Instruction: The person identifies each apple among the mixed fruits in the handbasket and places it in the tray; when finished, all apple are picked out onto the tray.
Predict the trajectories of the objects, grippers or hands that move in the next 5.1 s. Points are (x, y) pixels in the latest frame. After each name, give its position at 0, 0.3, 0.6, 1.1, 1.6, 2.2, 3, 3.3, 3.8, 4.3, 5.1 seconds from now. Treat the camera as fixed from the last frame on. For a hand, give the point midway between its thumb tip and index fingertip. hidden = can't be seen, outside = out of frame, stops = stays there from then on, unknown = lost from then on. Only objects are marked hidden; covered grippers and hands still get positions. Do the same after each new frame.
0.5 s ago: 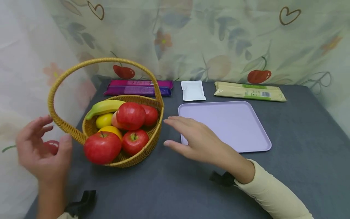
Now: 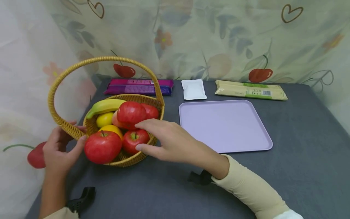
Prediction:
red apple: (103, 147) (103, 147) (107, 149) (108, 150) (107, 150) (107, 154) (130, 140) (150, 113) (180, 87) (189, 94) (189, 106)
right hand: (138, 138) (119, 145) (108, 146) (106, 148) (103, 151) (108, 157) (133, 142) (152, 116) (181, 88) (187, 94) (189, 107)

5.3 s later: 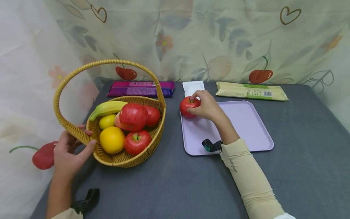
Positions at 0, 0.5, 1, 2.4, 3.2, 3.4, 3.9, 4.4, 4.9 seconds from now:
red apple: (134, 117) (134, 117) (134, 117) (131, 123) (153, 123) (164, 118) (185, 99) (207, 91) (217, 100)
right hand: (191, 106) (172, 106) (143, 110) (134, 120) (154, 125) (164, 120) (184, 102) (205, 92) (214, 99)

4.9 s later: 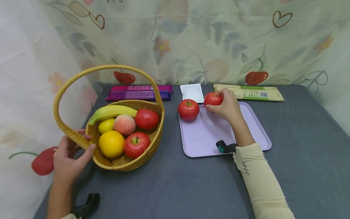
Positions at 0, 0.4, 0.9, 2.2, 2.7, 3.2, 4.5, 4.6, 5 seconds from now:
red apple: (214, 102) (209, 108) stops
red apple: (147, 119) (147, 119) (147, 119) (137, 118) (137, 115) (137, 117) (139, 117) (140, 117) (150, 115)
right hand: (211, 101) (207, 108) (208, 108) (141, 118) (141, 113) (138, 115) (139, 117) (141, 117) (150, 113)

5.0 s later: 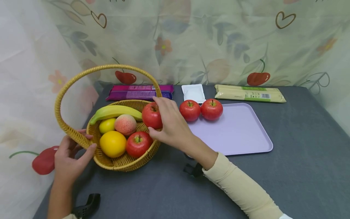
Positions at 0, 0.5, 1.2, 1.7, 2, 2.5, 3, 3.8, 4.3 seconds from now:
red apple: (153, 116) (159, 117) (184, 108) (218, 91) (234, 91) (234, 106) stops
right hand: (152, 113) (159, 116) (183, 107) (215, 91) (232, 90) (232, 104) (231, 106) (192, 107) (142, 132)

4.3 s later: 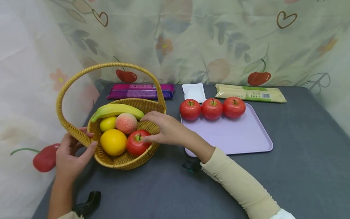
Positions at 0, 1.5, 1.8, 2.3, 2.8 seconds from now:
red apple: (139, 143) (136, 140) (135, 138) (146, 128) (171, 123)
right hand: (143, 131) (135, 138) (135, 135) (146, 125) (171, 120)

